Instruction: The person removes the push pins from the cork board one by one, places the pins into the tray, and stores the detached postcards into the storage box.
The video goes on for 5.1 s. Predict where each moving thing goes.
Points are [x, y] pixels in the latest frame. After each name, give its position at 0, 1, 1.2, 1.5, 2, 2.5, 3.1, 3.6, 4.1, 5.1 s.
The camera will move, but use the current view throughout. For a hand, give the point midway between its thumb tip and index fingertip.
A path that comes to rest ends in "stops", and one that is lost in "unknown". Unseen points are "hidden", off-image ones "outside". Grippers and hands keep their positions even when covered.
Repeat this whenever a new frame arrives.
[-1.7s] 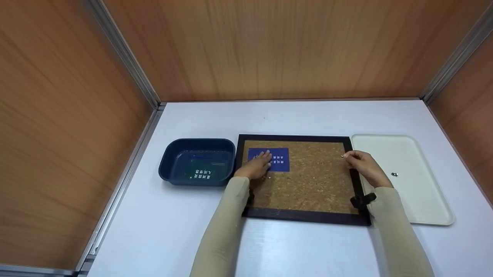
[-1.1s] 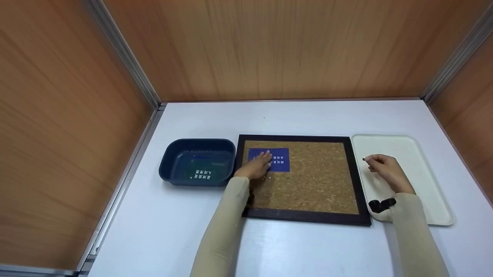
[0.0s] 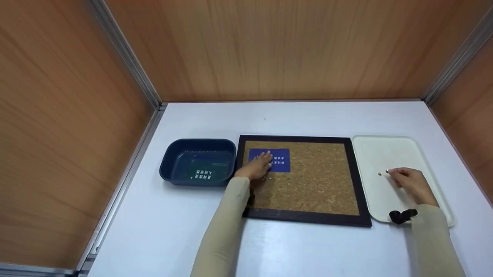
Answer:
right hand: [386, 172] [392, 177] [392, 177] [391, 178] [390, 179] [390, 179] [390, 179] [390, 177] [391, 173] [363, 156]

